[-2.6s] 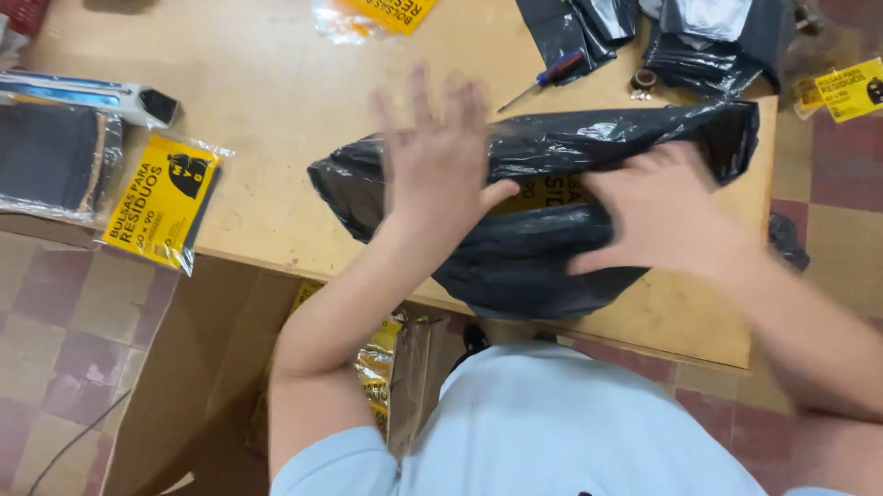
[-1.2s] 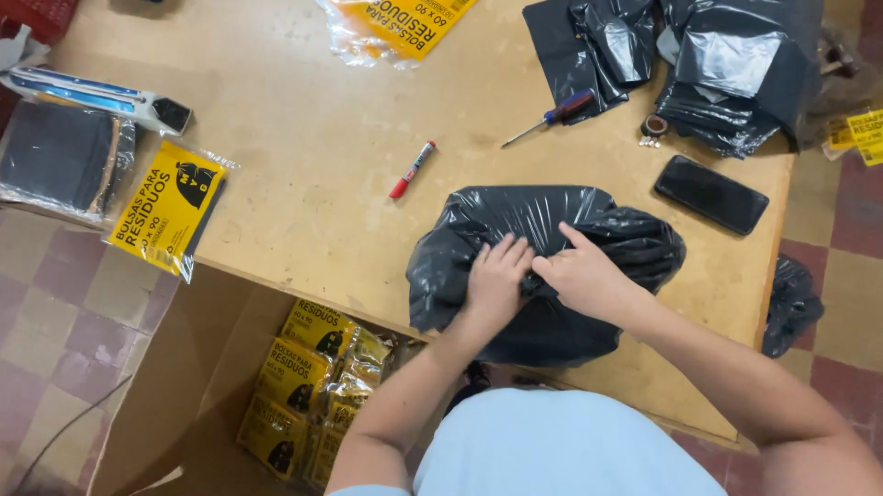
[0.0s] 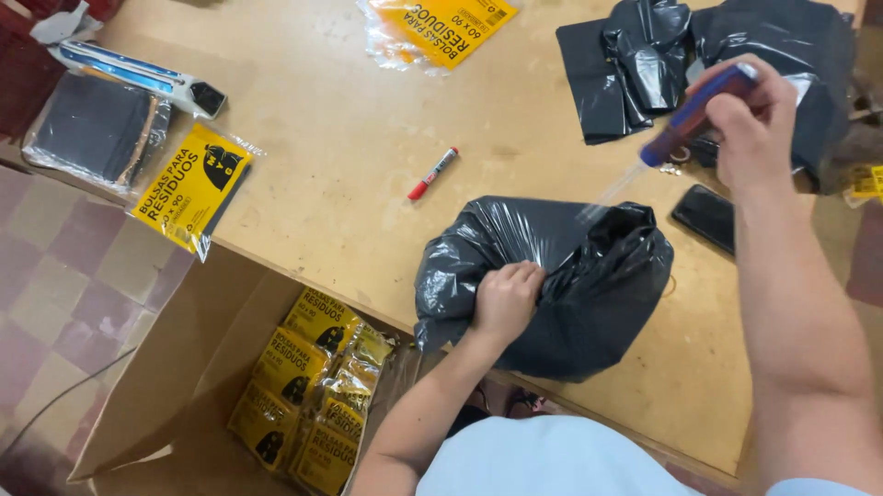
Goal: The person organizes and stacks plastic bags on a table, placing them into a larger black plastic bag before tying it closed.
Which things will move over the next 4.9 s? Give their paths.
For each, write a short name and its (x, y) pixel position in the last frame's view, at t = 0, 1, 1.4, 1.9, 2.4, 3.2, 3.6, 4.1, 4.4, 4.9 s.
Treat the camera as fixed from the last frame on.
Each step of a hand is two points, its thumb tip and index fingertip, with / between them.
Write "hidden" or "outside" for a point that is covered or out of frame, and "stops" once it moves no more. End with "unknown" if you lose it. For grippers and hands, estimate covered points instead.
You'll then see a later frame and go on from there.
blue and red screwdriver: (665, 143) (576, 397) (689, 246) (574, 159) stops
left hand: (533, 279)/(542, 272) (525, 285)/(530, 275) (521, 283)/(523, 270) (527, 269)/(532, 269) (535, 270)/(536, 276) (495, 274)/(491, 276) (502, 282)/(485, 288) (498, 286)/(484, 291) (494, 280)/(485, 280) (502, 291)/(511, 268)
right hand: (713, 104)/(706, 89) (577, 427)/(602, 398) (753, 256)/(759, 259) (591, 175)/(604, 162) (651, 303)/(633, 293) (573, 280)/(574, 281) (562, 312)/(568, 300) (554, 321)/(563, 312) (571, 300)/(573, 290) (555, 301)/(557, 273)

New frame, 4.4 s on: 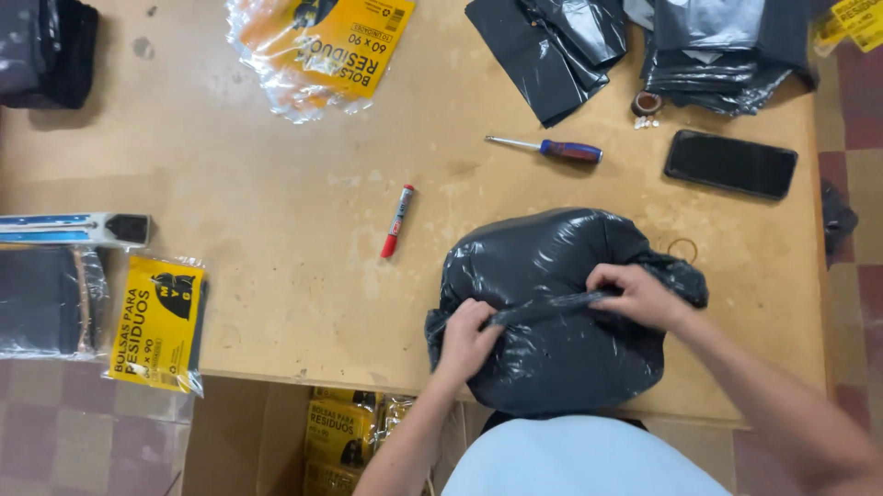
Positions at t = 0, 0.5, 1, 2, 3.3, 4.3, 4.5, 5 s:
filled black plastic bag: (552, 310) (557, 322) (554, 315) (549, 306) (531, 333) (518, 351) (513, 347) (504, 350)
left hand: (505, 321)/(496, 324) (519, 339)/(519, 313) (516, 319)/(509, 317) (511, 319)/(482, 315) (508, 367)/(476, 375) (596, 347)/(570, 397) (569, 374)/(549, 374) (526, 380)/(502, 377)
right hand: (592, 305)/(591, 294) (580, 331)/(572, 304) (582, 294)/(594, 294) (588, 296)/(609, 285) (589, 280)/(614, 300) (457, 349)/(476, 353) (459, 343)/(472, 350) (469, 338)/(500, 337)

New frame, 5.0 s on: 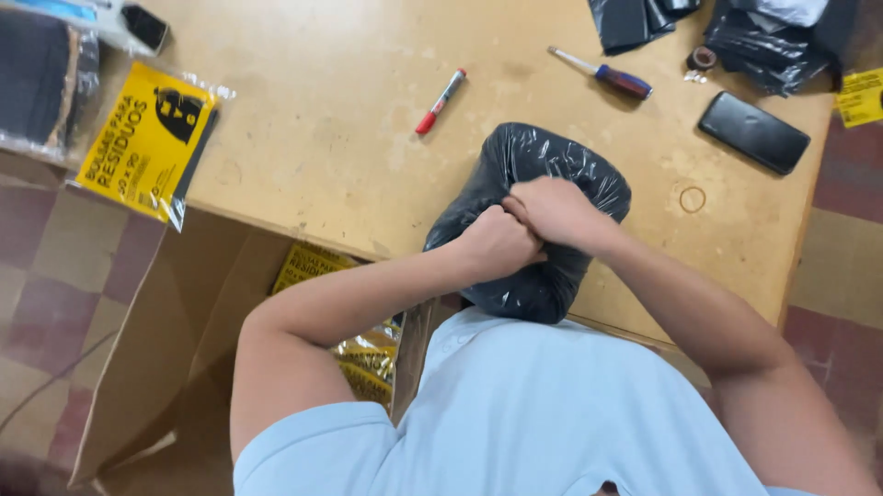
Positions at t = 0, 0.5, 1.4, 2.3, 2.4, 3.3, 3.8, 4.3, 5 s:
filled black plastic bag: (531, 220) (519, 212) (522, 211) (533, 216) (535, 213) (534, 176) (530, 199) (541, 201) (535, 214)
left hand: (546, 249)/(522, 245) (530, 194)/(526, 189) (518, 207)/(527, 207) (503, 198)/(497, 200) (501, 200)/(497, 205) (513, 207)/(488, 220) (493, 220)/(468, 237) (522, 233)/(513, 229) (525, 217)/(562, 190)
right hand: (503, 201)/(527, 213) (523, 227)/(537, 227) (529, 214)/(544, 213) (531, 212)/(543, 216) (530, 212)/(541, 215) (544, 201)/(577, 191) (557, 204)/(589, 200) (547, 190)/(536, 191) (538, 210)/(537, 218)

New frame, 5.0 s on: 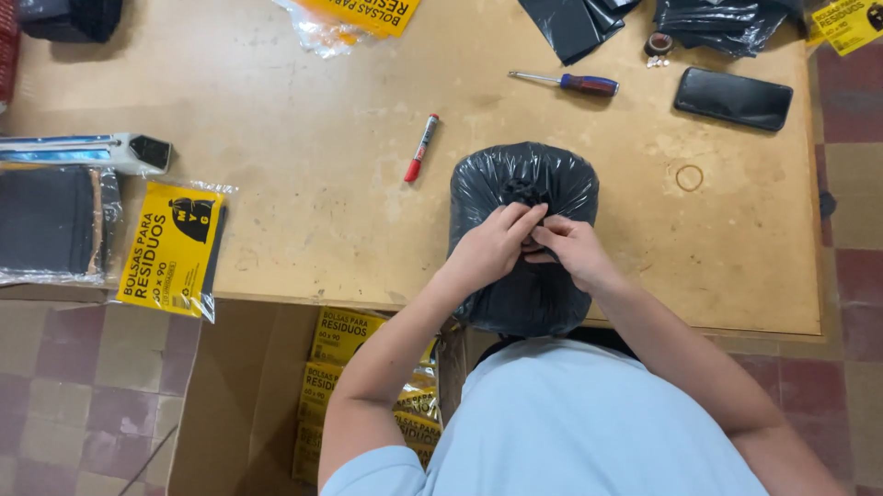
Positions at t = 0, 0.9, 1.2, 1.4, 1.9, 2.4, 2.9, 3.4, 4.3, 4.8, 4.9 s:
filled black plastic bag: (524, 237) (520, 236) (518, 238) (515, 240) (519, 233) (506, 146) stops
red-capped marker: (421, 149) (421, 149) (421, 149) (421, 149) (421, 149) (421, 149) (464, 185) (658, 269) (533, 277) (594, 212) (580, 211)
left hand: (517, 241)/(544, 208) (509, 248)/(506, 244) (502, 230)/(500, 231) (504, 214)/(497, 218) (454, 216)/(437, 213) (442, 143)/(443, 147) (447, 210)/(447, 200) (512, 274)/(496, 288) (534, 186)/(536, 172) (531, 233)/(526, 216) (528, 240)/(526, 223)
right hand: (530, 230)/(531, 237) (524, 245)/(522, 239) (522, 237)/(522, 238) (532, 246)/(554, 259) (594, 252)/(602, 237) (555, 144)/(558, 126) (545, 253)/(537, 217) (636, 260)/(634, 246) (530, 268)/(521, 253) (572, 214)/(570, 202) (560, 216)/(561, 204)

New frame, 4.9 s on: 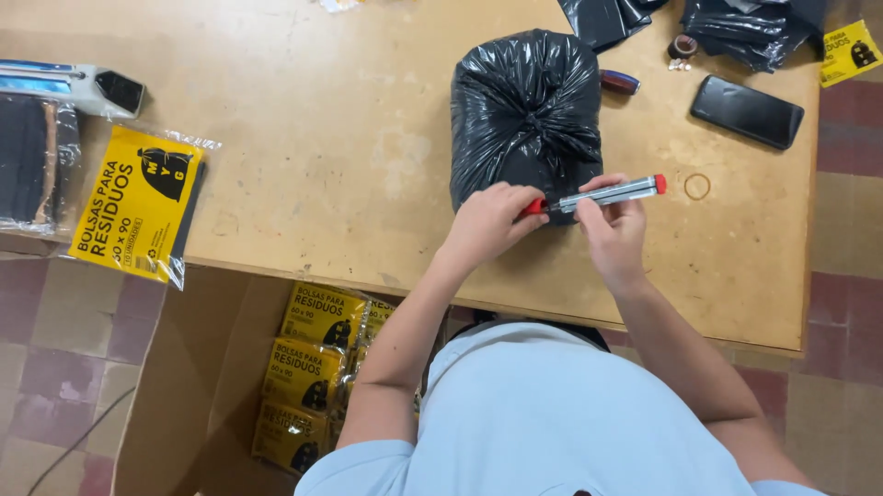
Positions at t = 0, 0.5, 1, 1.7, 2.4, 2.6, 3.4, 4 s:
filled black plastic bag: (527, 127) (527, 127) (527, 127) (531, 134) (569, 170) (664, 262) outside (777, 315)
red-capped marker: (604, 196) (559, 203) (523, 191) (405, 118) (400, 107) (400, 107) hidden hidden
left hand: (543, 222)/(541, 204) (521, 238)/(512, 228) (488, 222)/(480, 214) (405, 144)/(384, 136) (546, 118)/(548, 141) (669, 160)/(658, 208) outside (789, 321)/(776, 319)
right hand: (581, 200)/(583, 187) (541, 209)/(543, 198) (496, 197)/(499, 198) (566, 149)/(577, 138) (588, 162)/(576, 181) (674, 239)/(669, 261) outside (777, 337)/(775, 340)

